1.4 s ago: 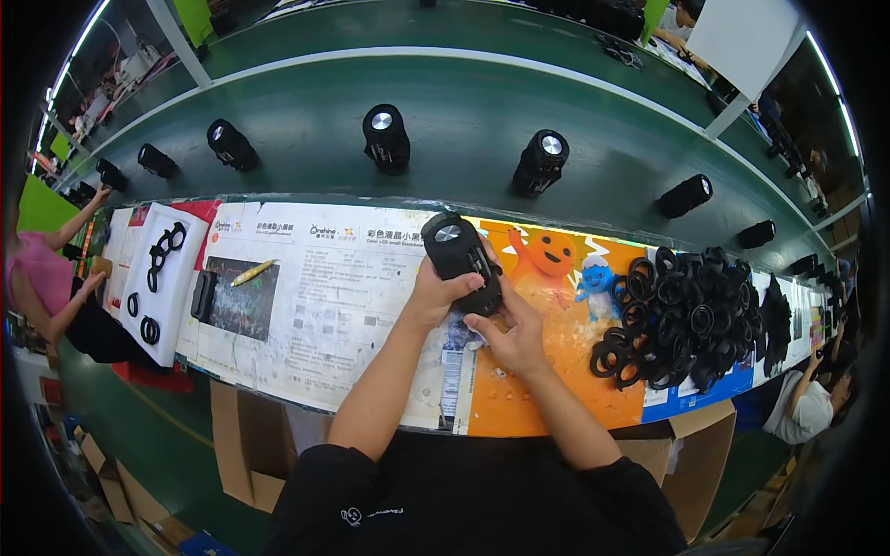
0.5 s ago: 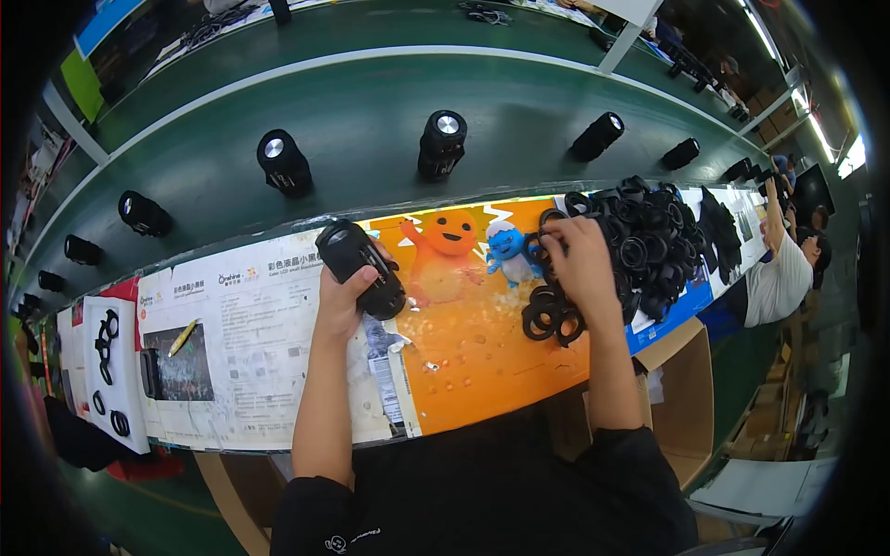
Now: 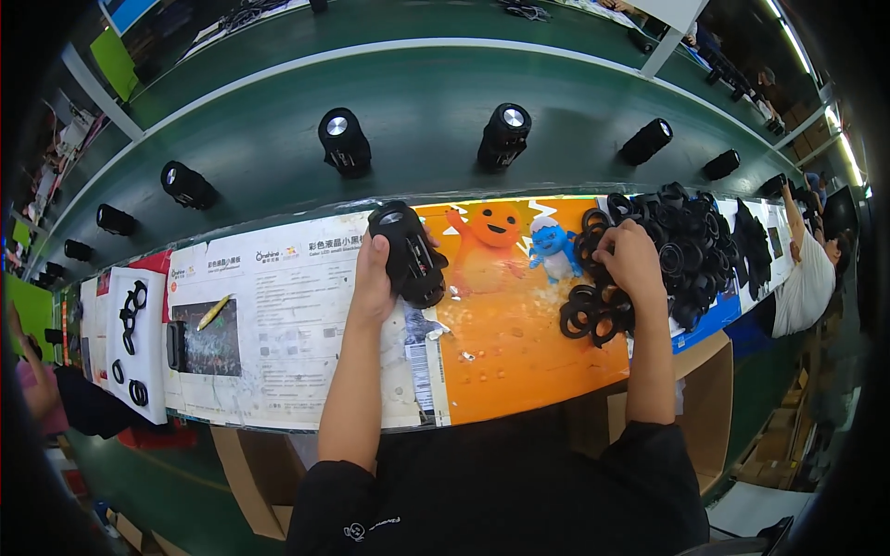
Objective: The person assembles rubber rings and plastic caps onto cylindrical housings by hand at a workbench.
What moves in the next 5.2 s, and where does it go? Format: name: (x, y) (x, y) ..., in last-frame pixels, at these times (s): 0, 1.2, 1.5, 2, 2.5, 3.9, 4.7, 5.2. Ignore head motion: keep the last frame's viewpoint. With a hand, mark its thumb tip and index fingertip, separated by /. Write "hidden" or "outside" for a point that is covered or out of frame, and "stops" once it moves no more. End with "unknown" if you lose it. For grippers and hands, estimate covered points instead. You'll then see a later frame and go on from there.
black cylindrical speaker housing: (407, 254) (401, 256) (410, 260) (422, 264) (420, 264) (446, 261) (422, 231) (406, 132)
black cylindrical speaker housing: (345, 142) (345, 142) (345, 142) (345, 142) (345, 142) (345, 142) (471, 119) (489, 124)
black rubber ring: (601, 250) (485, 259) (475, 227) (432, 229) (434, 232) hidden hidden hidden
left hand: (374, 233)/(414, 220) (394, 235)/(413, 224) (426, 247)/(420, 222) (452, 264)/(434, 225) (448, 263)/(436, 224) (495, 289)/(465, 241) (432, 264)/(397, 224) (415, 149)/(409, 111)
right hand: (599, 253)/(607, 249) (498, 277)/(494, 260) (490, 236)/(488, 228) (455, 232)/(449, 228) (461, 252)/(449, 235) (430, 231)/(441, 240) (472, 138)/(489, 101) (477, 136)/(500, 94)

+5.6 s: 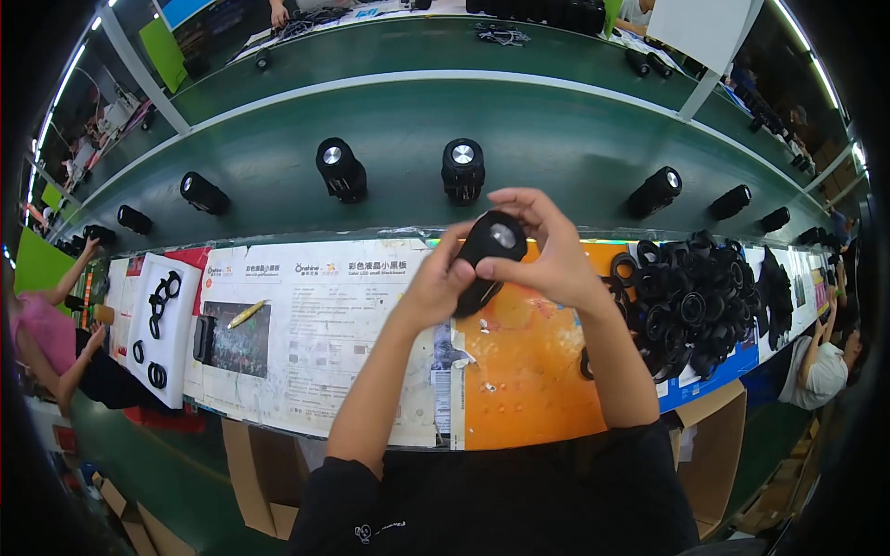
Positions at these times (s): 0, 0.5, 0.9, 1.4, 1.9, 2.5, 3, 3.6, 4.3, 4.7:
black cylindrical speaker housing: (485, 261) (423, 276) (409, 283) (427, 279) (430, 279) (432, 283) (428, 284) (423, 292) (430, 304) (429, 306)
black rubber ring: hidden hidden hidden hidden hidden hidden (607, 293) (503, 284) (443, 255) (445, 273)
left hand: (465, 264)/(477, 223) (410, 262)/(420, 233) (378, 275)/(397, 244) (401, 288)/(423, 247) (414, 279)/(428, 247) (400, 270)/(416, 244) (403, 258)/(424, 249) (427, 270)/(432, 246) (458, 296)/(450, 263) (469, 309)/(458, 263)
right hand: (481, 265)/(496, 196) (441, 323)/(456, 272) (429, 332)/(446, 278) (432, 335)/(450, 283) (430, 328)/(446, 283) (432, 325)/(450, 274) (612, 283)/(624, 275) (507, 303)/(510, 288) (459, 251)/(454, 253) (465, 278)/(456, 272)

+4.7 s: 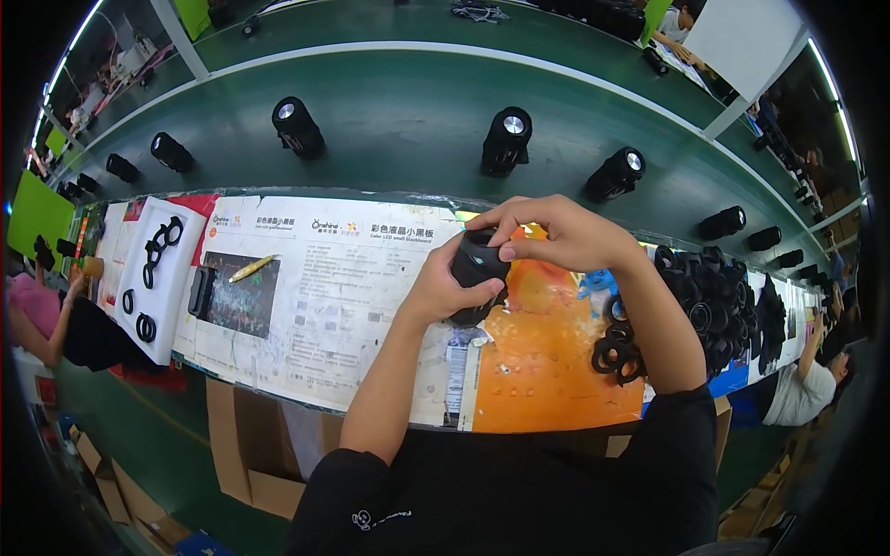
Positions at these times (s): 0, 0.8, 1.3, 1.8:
black cylindrical speaker housing: (477, 277) (481, 279) (489, 283) (504, 292)
black rubber ring: (484, 246) (485, 255) (495, 268) hidden
left hand: (499, 287)/(490, 238) (500, 285)/(492, 228) (519, 303)/(505, 242) (524, 317)/(518, 278)
right hand: (505, 254)/(495, 246) (513, 276)/(480, 261) (514, 284)/(485, 274) (478, 250)/(477, 263)

